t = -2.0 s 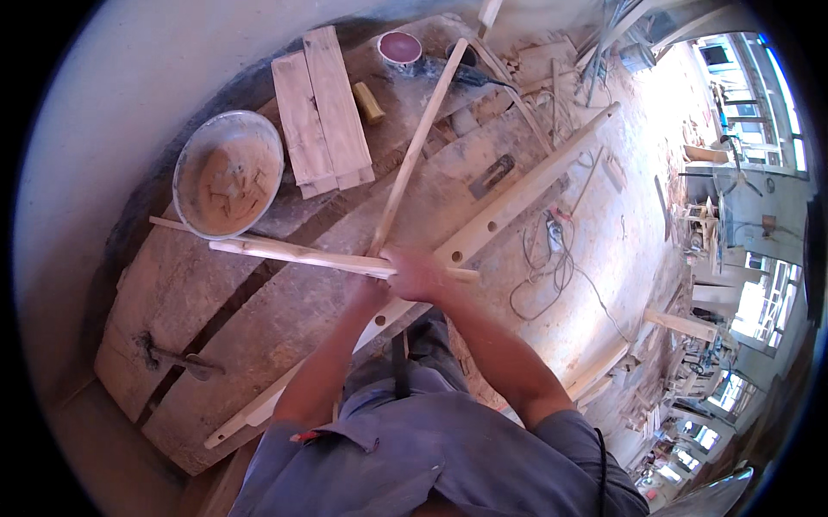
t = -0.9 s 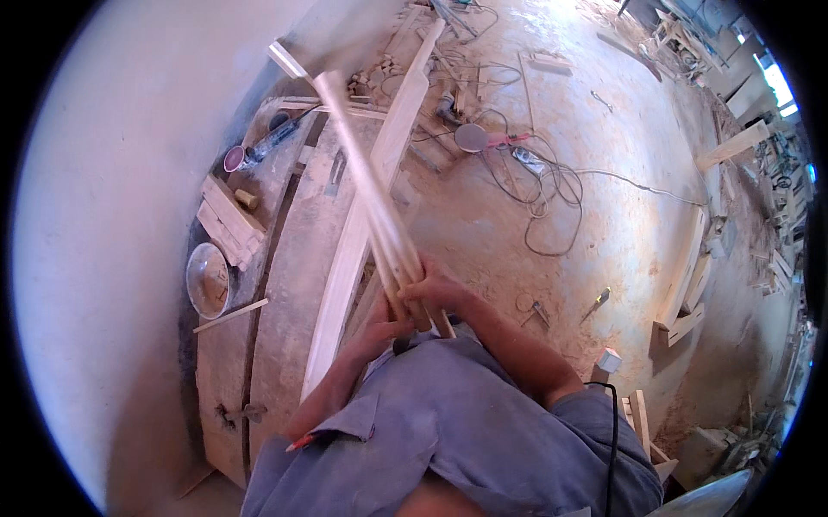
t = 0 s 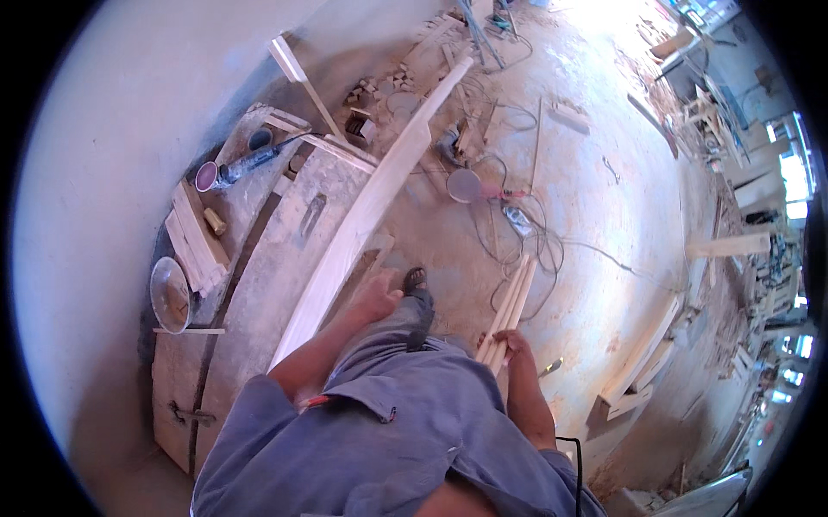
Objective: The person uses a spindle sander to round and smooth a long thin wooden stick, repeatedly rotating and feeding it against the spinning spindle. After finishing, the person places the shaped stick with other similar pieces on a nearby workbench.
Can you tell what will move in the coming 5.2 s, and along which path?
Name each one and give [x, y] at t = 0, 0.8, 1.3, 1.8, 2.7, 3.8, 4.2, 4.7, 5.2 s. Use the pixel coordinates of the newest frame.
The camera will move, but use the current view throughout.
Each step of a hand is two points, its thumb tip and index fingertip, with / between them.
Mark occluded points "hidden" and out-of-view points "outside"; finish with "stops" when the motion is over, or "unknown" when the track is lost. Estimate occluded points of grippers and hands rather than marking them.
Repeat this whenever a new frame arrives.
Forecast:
long wooden beam with round holes: [353, 230] [353, 230] [353, 230] [353, 230] [292, 328] [281, 346] [274, 345] [271, 350] [304, 402]
left hand: [397, 292]/[392, 270] [380, 315]/[369, 309] [417, 350]/[410, 346] [423, 337]/[418, 337] [472, 404]/[471, 407] [493, 338]/[499, 347] [393, 378]/[396, 386] [257, 340]/[266, 332] [301, 407]/[304, 402]
right hand: [493, 335]/[483, 333] [451, 177]/[450, 177] [520, 260]/[517, 259] [438, 182]/[425, 177] [373, 229]/[334, 219] [307, 317]/[271, 315] [301, 295]/[285, 299] [336, 256]/[316, 255] [344, 333]/[345, 326]

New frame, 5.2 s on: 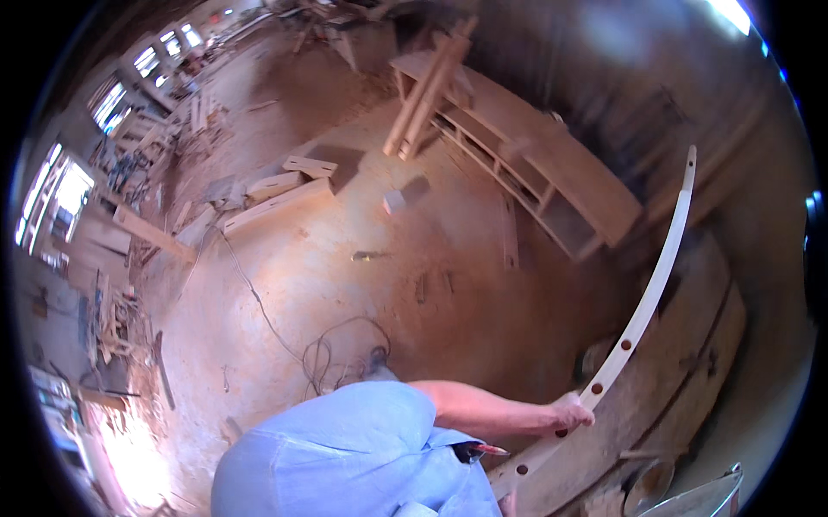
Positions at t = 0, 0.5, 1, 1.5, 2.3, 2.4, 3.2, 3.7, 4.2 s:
long wooden beam with round holes: [590, 396] [345, 240] [300, 210] [282, 175] [268, 137] [275, 121] [280, 83] [268, 67] [261, 65]
left hand: [589, 422]/[586, 416] [421, 247]/[435, 255] [299, 218]/[304, 221] [257, 209]/[265, 211] [242, 150]/[246, 157] [253, 137]/[257, 143] [265, 105]/[268, 105] [260, 87]/[262, 87] [254, 84]/[254, 85]
right hand: [517, 461]/[515, 453] [440, 356]/[431, 360] [344, 225]/[359, 245] [321, 163]/[331, 165] [390, 55]/[391, 55] [393, 75]/[391, 78] [351, 49]/[353, 58] [327, 45]/[331, 47] [302, 45]/[303, 47]

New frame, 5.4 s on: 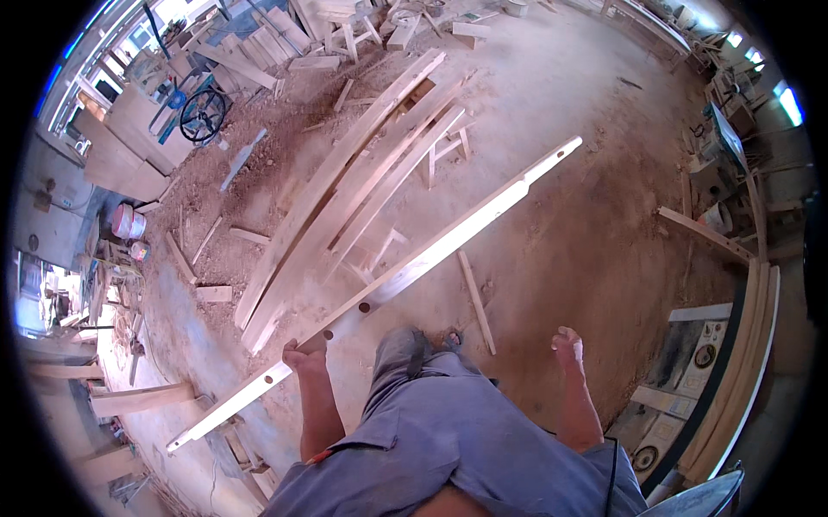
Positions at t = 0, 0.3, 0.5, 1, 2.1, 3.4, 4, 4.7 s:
long wooden beam with round holes: [354, 308] [340, 261] [343, 230] [338, 176] [198, 332] stops
left hand: [284, 345]/[290, 332] [288, 273]/[291, 270] [295, 229]/[301, 229] [315, 182]/[317, 186] [391, 227]/[390, 223] [502, 315]/[507, 316] unknown
right hand: [544, 338]/[545, 332] [532, 340]/[532, 338] [520, 352]/[521, 351] [520, 273]/[523, 269] [457, 403]/[456, 402] [330, 366]/[332, 365] [317, 437]/[319, 440] [335, 383]/[333, 381]

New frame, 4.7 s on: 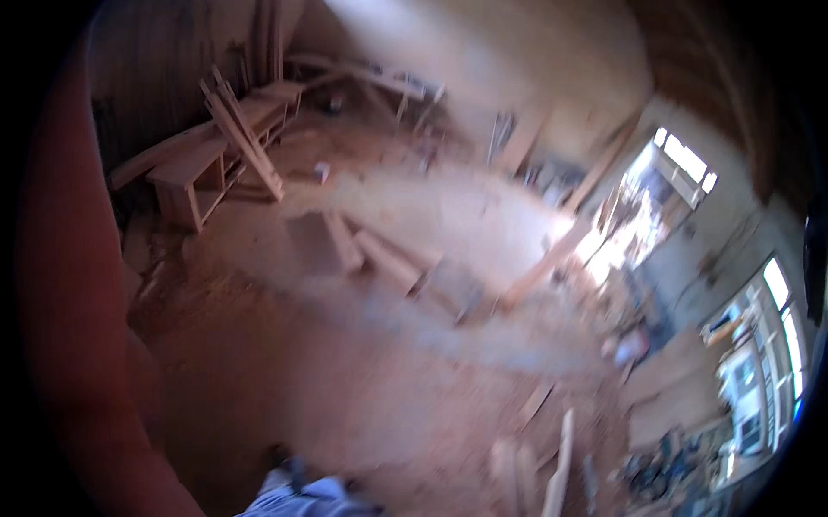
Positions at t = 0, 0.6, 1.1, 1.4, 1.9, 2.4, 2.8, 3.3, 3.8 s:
left hand: [352, 191]/[372, 119] [457, 280]/[482, 230] [249, 483]/[245, 482] [273, 469]/[267, 460] [200, 444]/[195, 439] [233, 397]/[229, 394] [252, 378]/[249, 375] [246, 353]/[238, 352] [251, 333]/[254, 335]
right hand: [410, 501]/[410, 496] outside [543, 507]/[546, 507] [530, 429]/[533, 428] [412, 409]/[416, 408] [366, 394]/[368, 395] [297, 369]/[292, 369] [293, 347]/[289, 351] [306, 327]/[299, 333]

